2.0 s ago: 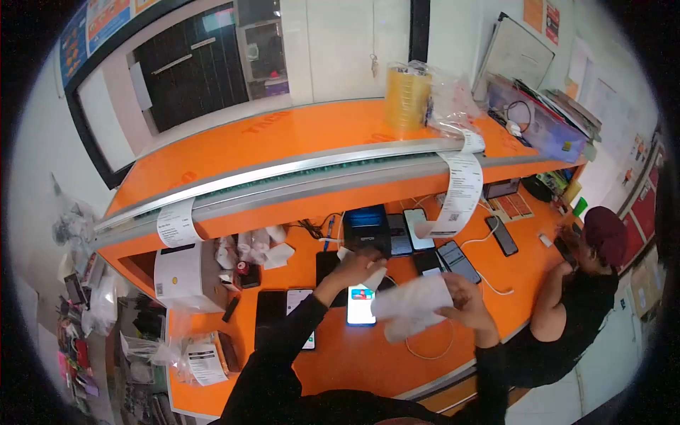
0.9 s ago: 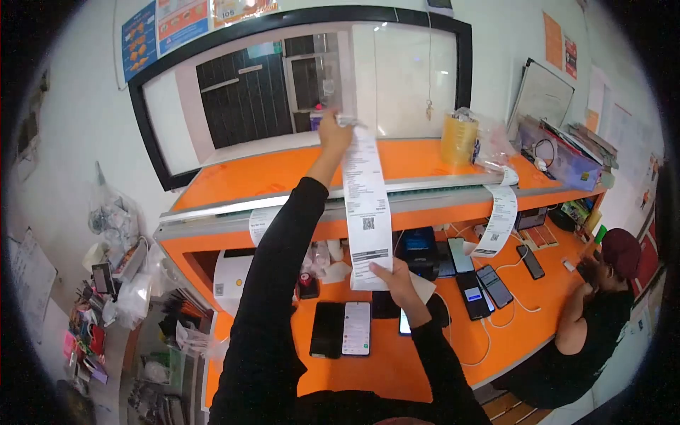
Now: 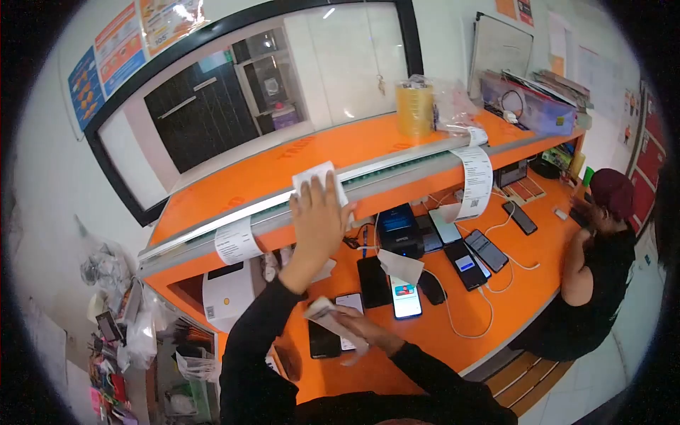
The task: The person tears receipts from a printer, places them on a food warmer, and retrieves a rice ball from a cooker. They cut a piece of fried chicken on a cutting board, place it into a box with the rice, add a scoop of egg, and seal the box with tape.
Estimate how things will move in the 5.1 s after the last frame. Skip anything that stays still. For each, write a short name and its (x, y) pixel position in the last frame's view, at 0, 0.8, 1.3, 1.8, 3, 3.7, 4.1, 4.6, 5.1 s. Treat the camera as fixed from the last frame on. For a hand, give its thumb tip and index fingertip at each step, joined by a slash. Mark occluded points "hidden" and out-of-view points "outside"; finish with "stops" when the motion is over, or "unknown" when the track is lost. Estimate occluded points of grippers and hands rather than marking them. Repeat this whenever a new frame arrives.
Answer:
white printed receipt with QR code: (317, 181) (334, 216) (352, 206) stops
white printed order receipt: (335, 322) (498, 339) (504, 356) (511, 357) (323, 401) (282, 403) (290, 413) stops
left hand: (350, 199)/(326, 169) (341, 209)/(323, 189) (436, 245)/(440, 231) (455, 277)/(465, 260) (293, 377)/(291, 372) (252, 387)/(246, 385) (254, 400)/(254, 400) stops
right hand: (334, 308)/(327, 310) (504, 318)/(496, 311) (523, 336)/(516, 332) (526, 343)/(519, 341) (342, 405)/(340, 395) (354, 326)/(360, 309) (366, 310)/(368, 303) (365, 311)/(366, 300) (363, 317)/(364, 300)

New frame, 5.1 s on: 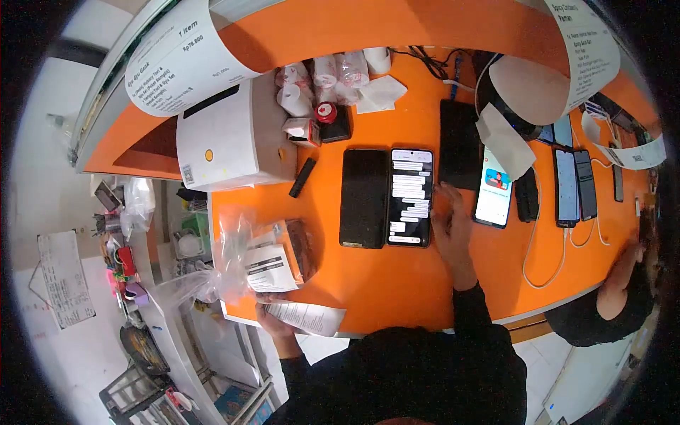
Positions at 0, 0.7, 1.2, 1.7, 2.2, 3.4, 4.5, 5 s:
white printed order receipt: (304, 317) (305, 316) (307, 319) (214, 409) outside outside outside outside
left hand: (260, 296)/(259, 291) (258, 296)/(260, 289) (259, 314)/(265, 298) (180, 407)/(176, 389) outside outside outside outside
right hand: (434, 205)/(446, 180) (433, 203)/(447, 178) (437, 210)/(445, 195) (258, 400)/(243, 386) outside outside outside outside

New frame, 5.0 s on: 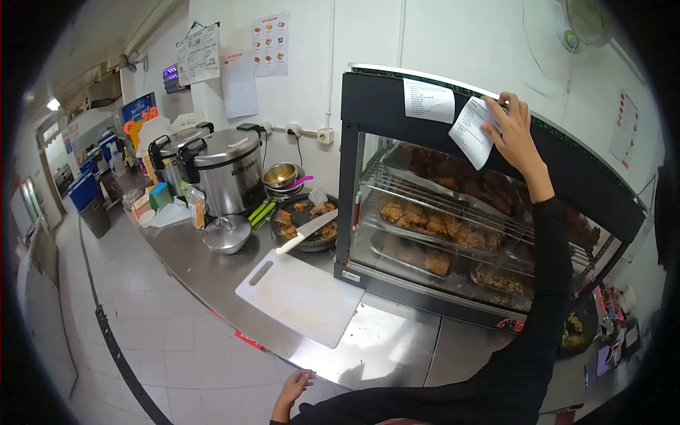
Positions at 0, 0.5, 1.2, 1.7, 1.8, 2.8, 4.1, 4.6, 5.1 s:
stack of orange and yellow paper boxes: (155, 132) (155, 132) (155, 132) (155, 132) (155, 132) (155, 132) (155, 132) (155, 132) (152, 157)
left hand: (309, 372)/(312, 369) (303, 376)/(306, 373) (322, 382)/(323, 379) (328, 410)/(324, 409) (325, 410)/(322, 409) (270, 389)/(268, 387) (123, 251)/(120, 244) (120, 207)/(122, 205) (130, 160)/(131, 156)
right hand: (489, 119)/(489, 97) (484, 114)/(475, 91) (488, 149)/(494, 98) (488, 152)/(497, 102) (488, 152)/(496, 101) (476, 287)/(504, 276) (123, 240)/(118, 248) (129, 182)/(130, 179) (145, 162)/(146, 159)

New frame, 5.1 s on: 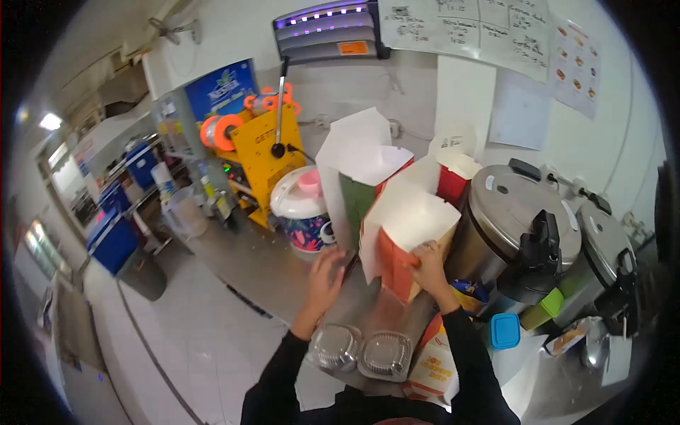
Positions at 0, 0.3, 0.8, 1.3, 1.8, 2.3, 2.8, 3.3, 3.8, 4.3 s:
stack of orange and yellow paper boxes: (409, 239) (428, 258) (438, 278) (404, 260) (394, 243) (394, 244) (391, 239) (390, 244) (391, 251) (391, 251)
stack of red and green paper boxes: (363, 170) (374, 187) (341, 211) (377, 180) (403, 166) (400, 166) (400, 166) (400, 166) (400, 166) (394, 167)
stack of red paper boxes with cream lids: (455, 168) (455, 168) (455, 168) (455, 168) (455, 168) (458, 156) (448, 145) (452, 155) (451, 164) (454, 164)
left hand: (345, 268)/(342, 251) (376, 203)/(367, 178) (343, 245)/(328, 230) (354, 204)/(347, 215) (365, 184)/(368, 187) (373, 303)/(371, 278) (366, 286)/(359, 270) (367, 295)/(366, 285) (311, 205)/(315, 193) (342, 207)/(349, 188)
right hand: (408, 263)/(411, 253) (427, 280)/(430, 273) (429, 311)/(428, 302) (380, 292)/(380, 284) (334, 282)/(329, 266) (470, 155)/(466, 146) (446, 154)/(441, 151) (442, 183)/(442, 181) (445, 192)/(443, 190) (432, 200)/(428, 200)

